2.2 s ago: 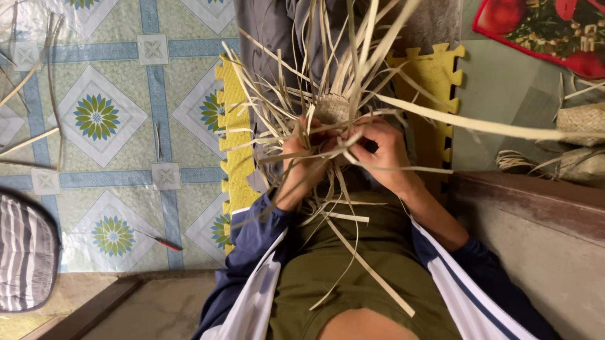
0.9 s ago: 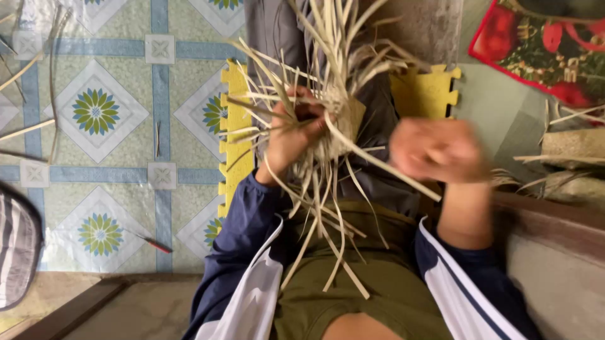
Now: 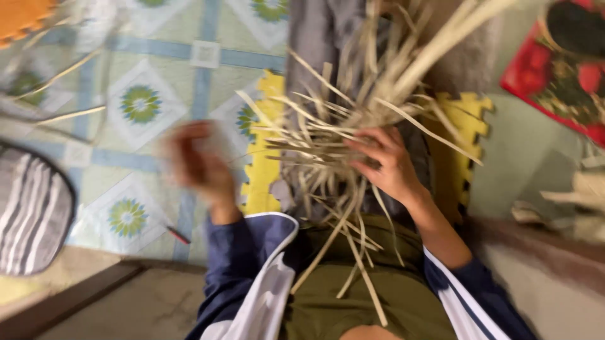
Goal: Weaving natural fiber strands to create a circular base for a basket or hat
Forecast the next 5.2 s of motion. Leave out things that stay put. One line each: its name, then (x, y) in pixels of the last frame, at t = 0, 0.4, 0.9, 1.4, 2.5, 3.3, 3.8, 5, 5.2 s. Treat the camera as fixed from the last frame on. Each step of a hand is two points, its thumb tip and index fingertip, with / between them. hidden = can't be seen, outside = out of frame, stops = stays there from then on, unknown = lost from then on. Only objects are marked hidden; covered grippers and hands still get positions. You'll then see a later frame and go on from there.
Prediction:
partly woven straw basket: (357, 134) (358, 128) (371, 124) (368, 143) (362, 129) (359, 132) stops
left hand: (203, 139)/(200, 136) (351, 141)/(347, 138) (368, 141)/(363, 140) (368, 160)/(367, 157) (368, 155)/(369, 150) (369, 151)/(368, 144) (371, 152)/(370, 151) (361, 149)/(350, 148) (363, 151)/(348, 150)
right hand: (348, 162)/(346, 142) (349, 157)/(349, 152) (368, 158)/(363, 153) (377, 164)/(381, 158) (382, 155)/(374, 139) (372, 157)/(377, 157) (370, 146)/(369, 135) (362, 168)/(357, 166) (364, 169)/(362, 158)

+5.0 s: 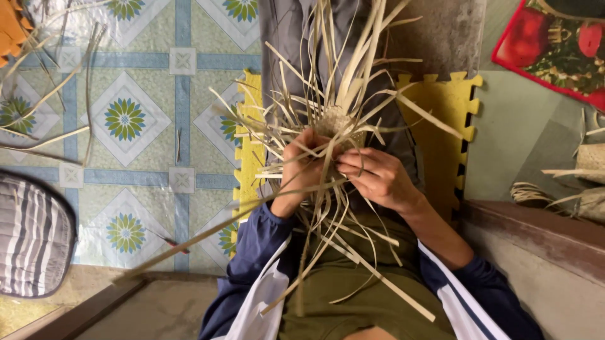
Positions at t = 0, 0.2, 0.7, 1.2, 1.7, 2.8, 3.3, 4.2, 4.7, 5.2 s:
partly woven straw basket: (335, 130) (336, 132) (330, 135) (329, 139) (332, 138) (328, 135) (331, 128) (350, 124) (339, 147) (344, 139)
left hand: (343, 148)/(332, 147) (344, 150)/(328, 151) (339, 159)/(331, 155) (338, 158)/(327, 154) (334, 154)/(315, 155) (333, 162)/(330, 156) (342, 158)/(342, 141) (355, 153)/(350, 138) (346, 158)/(342, 160) (349, 157)/(348, 144)
right hand: (344, 168)/(338, 167) (347, 168)/(343, 158) (348, 149)/(351, 146) (339, 157)/(338, 150) (345, 167)/(336, 163) (343, 161)/(341, 151) (349, 144)/(347, 140) (365, 128)/(363, 119) unknown

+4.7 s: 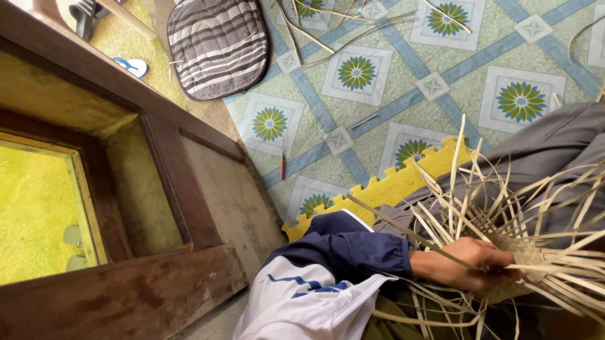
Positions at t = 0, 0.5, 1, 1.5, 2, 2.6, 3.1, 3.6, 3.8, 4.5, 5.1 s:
partly woven straw basket: (515, 266) (512, 264) (517, 247) (550, 214) (533, 252) (528, 252) (514, 244) (508, 244) (525, 254) (532, 263) (528, 257)
left hand: (514, 280)/(498, 274) (501, 278)/(509, 269) (490, 265)/(493, 263) (568, 199)/(568, 190) (542, 250)/(542, 245) (533, 259)/(532, 251) (487, 210)/(482, 207) (491, 226)/(519, 222) (515, 269)/(520, 261) (517, 270)/(522, 267) (517, 273)/(525, 271)

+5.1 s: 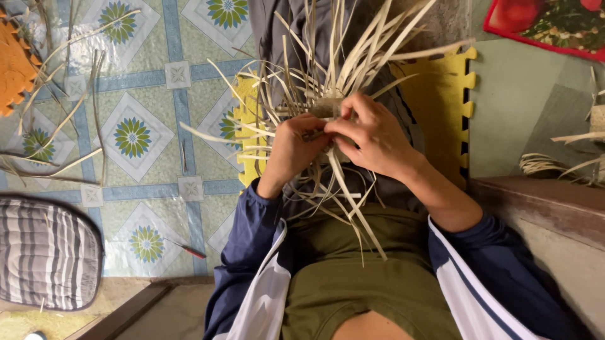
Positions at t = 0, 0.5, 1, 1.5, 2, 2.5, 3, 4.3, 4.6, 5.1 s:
left hand: (335, 137)/(337, 129) (333, 139)/(336, 140) (337, 134)/(339, 131) (331, 133)/(334, 131) (341, 130)/(338, 131) (328, 124)/(330, 127) (335, 129)/(336, 125) (331, 132)/(336, 126) (332, 136)/(337, 132) (337, 132)/(341, 126)
right hand: (336, 135)/(330, 128) (335, 129)/(330, 124) (339, 141)/(351, 116) (342, 147)/(337, 148) (339, 134)/(333, 124) (341, 139)/(339, 130) (346, 123)/(337, 118) (340, 131)/(338, 126) (339, 122)/(339, 121) (342, 136)/(340, 137)

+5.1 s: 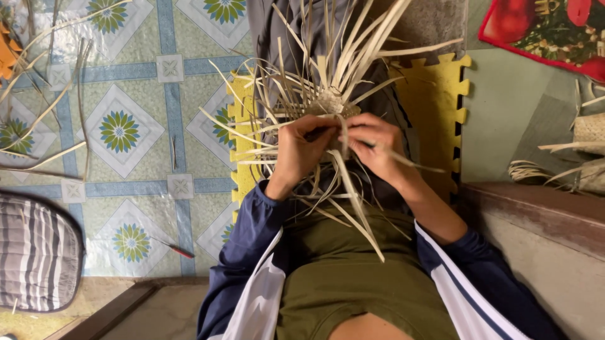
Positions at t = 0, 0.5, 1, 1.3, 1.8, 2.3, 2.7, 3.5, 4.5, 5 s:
left hand: (338, 133)/(342, 127) (346, 135)/(343, 121) (341, 137)/(346, 133) (342, 134)/(342, 127) (341, 137)/(343, 136) (340, 138)/(347, 136) (342, 136)/(340, 128) (341, 137)/(342, 128) (329, 129)/(325, 131) (337, 137)/(328, 131)
right hand: (342, 137)/(340, 138) (346, 128)/(339, 118) (344, 130)/(340, 116) (350, 129)/(347, 138) (347, 129)/(337, 115) (349, 135)/(343, 125) (353, 137)/(352, 141) (339, 130)/(337, 119) (336, 142)/(333, 140) (336, 145)/(333, 143)

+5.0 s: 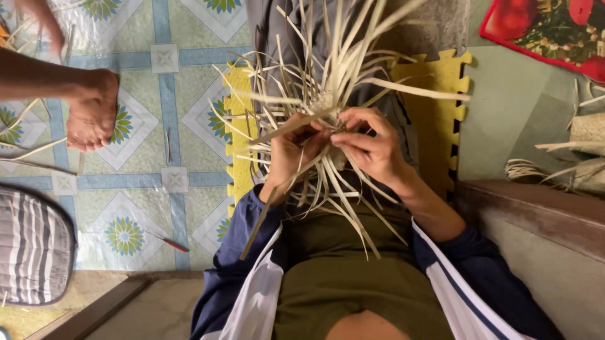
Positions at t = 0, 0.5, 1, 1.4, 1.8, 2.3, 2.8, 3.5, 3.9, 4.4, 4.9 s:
partly woven straw basket: (323, 115) (321, 121) (332, 124) (348, 131) (334, 130) (331, 126) (326, 129) stops
left hand: (336, 133)/(327, 127) (334, 139)/(325, 133) (335, 131)/(322, 119) (358, 140)/(340, 115) (335, 156)/(334, 150) (339, 150)/(333, 149) (335, 146)/(331, 142) (338, 153)/(334, 149) (334, 142)/(326, 142) (332, 141)/(319, 146) (335, 144)/(318, 150)
right hand: (334, 141)/(331, 139) (333, 135)/(332, 125) (367, 149)/(386, 146) (365, 139)/(366, 122) (342, 151)/(343, 140) (344, 147)/(339, 140) (343, 140)/(339, 132) (338, 141)/(337, 132) (337, 143)/(339, 137) (330, 164)/(325, 162) (344, 148)/(337, 147)

